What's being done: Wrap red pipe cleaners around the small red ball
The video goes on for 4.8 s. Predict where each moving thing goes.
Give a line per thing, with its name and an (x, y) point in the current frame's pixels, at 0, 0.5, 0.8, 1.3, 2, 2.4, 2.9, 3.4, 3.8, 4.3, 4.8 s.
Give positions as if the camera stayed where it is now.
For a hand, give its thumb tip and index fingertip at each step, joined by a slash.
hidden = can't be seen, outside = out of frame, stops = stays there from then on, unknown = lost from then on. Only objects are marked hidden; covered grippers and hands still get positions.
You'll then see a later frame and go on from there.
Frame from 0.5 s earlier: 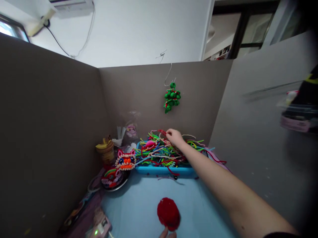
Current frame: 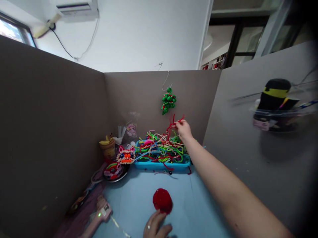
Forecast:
small red pipe-cleaner ball: (162, 201) (162, 201) (162, 201) (162, 201) (162, 201) (162, 201) (162, 201) (164, 207) (168, 205) (157, 202) (162, 205)
red pipe cleaner: (176, 122) (178, 132) (171, 185) (176, 222) (178, 231) (172, 221) (157, 211) (180, 227) (184, 223) (170, 217) (168, 225)
right hand: (174, 123)/(177, 124) (176, 136)/(178, 135) (174, 191)/(171, 188) (184, 226)/(177, 224) (188, 225)/(180, 225) (180, 224)/(172, 222) (161, 211)/(161, 215) (177, 222)/(176, 219) (180, 214)/(178, 214) (171, 219)/(168, 219) (170, 227)/(165, 227)

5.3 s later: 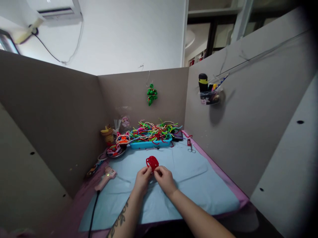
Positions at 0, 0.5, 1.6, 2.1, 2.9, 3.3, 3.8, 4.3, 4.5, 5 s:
left hand: (152, 167)/(154, 168) (154, 168)/(153, 166) (149, 166)/(150, 167) (151, 167)/(151, 164) (150, 167)/(148, 164) (152, 169)/(149, 164) (153, 168)/(149, 164) (152, 168)/(146, 163) (150, 167)/(143, 162) (146, 165)/(140, 163)

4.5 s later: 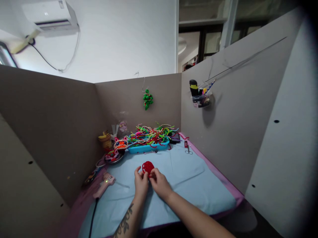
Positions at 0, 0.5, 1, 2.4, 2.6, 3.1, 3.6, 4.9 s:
small red pipe-cleaner ball: (148, 167) (147, 170) (146, 170) (151, 169) (151, 168) (155, 172) stops
red pipe cleaner: (150, 175) (151, 175) (150, 176) (154, 175) (154, 180) (149, 186) (157, 187) (154, 183)
left hand: (148, 171)/(141, 167) (144, 169)/(139, 168) (142, 170)/(136, 168) (154, 176)/(146, 164) (152, 174)/(142, 163) (150, 173)/(147, 168) (153, 176)/(148, 170) (155, 176)/(155, 171)
right hand: (152, 178)/(150, 175) (155, 176)/(152, 174) (154, 177)/(150, 176) (153, 178)/(152, 166) (154, 176)/(152, 166) stops

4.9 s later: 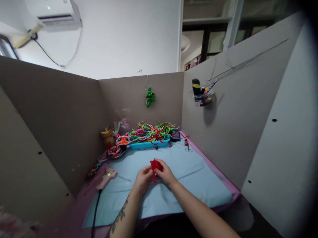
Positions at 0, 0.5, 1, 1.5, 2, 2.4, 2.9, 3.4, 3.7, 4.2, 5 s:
small red pipe-cleaner ball: (156, 166) (154, 167) (145, 163) (142, 160) (144, 161) (144, 163) (148, 163) stops
red pipe cleaner: (154, 177) (157, 180) (153, 171) (150, 169) (151, 169) (152, 167) stops
left hand: (155, 170)/(156, 166) (152, 169)/(153, 168) (146, 165)/(146, 164) (143, 164)/(142, 164) (144, 165)/(143, 164) (146, 165)/(144, 167) (147, 166)/(146, 167) stops
right hand: (154, 169)/(154, 159) (153, 171)/(152, 161) (154, 170)/(154, 171) (154, 173)/(150, 170) (154, 172)/(152, 173) (154, 170)/(153, 172) (154, 168)/(154, 170) stops

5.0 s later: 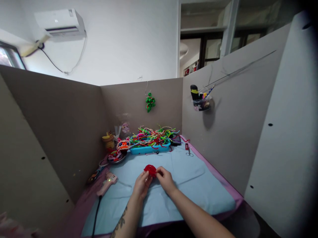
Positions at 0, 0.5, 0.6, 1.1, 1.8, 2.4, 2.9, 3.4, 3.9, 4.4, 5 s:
left hand: (150, 171)/(149, 171) (150, 171)/(150, 169) (150, 171)/(149, 170) (150, 172)/(150, 170) (151, 174)/(151, 168) (150, 171)/(150, 168) (154, 174)/(151, 171) (155, 175)/(152, 172) (156, 177)/(154, 172) (157, 176)/(155, 175) (155, 175)/(153, 172)

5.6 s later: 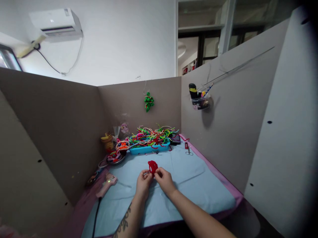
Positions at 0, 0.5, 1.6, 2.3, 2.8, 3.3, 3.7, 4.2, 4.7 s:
small red pipe-cleaner ball: (153, 167) (153, 167) (157, 171) (145, 167) (150, 165) (149, 166) stops
left hand: (153, 173)/(149, 172) (155, 174)/(151, 171) (156, 175)/(155, 178) (147, 170)/(146, 166) (152, 171)/(151, 167) (152, 171)/(152, 168) (153, 172)/(153, 169) (152, 171)/(153, 169) (150, 170)/(150, 168)
right hand: (156, 173)/(155, 176) (156, 176)/(154, 178) (156, 171)/(157, 164) (157, 172)/(155, 174) (156, 169)/(156, 169) (154, 174)/(153, 170) (156, 172)/(155, 172) (154, 172)/(152, 170) (156, 171)/(156, 175)

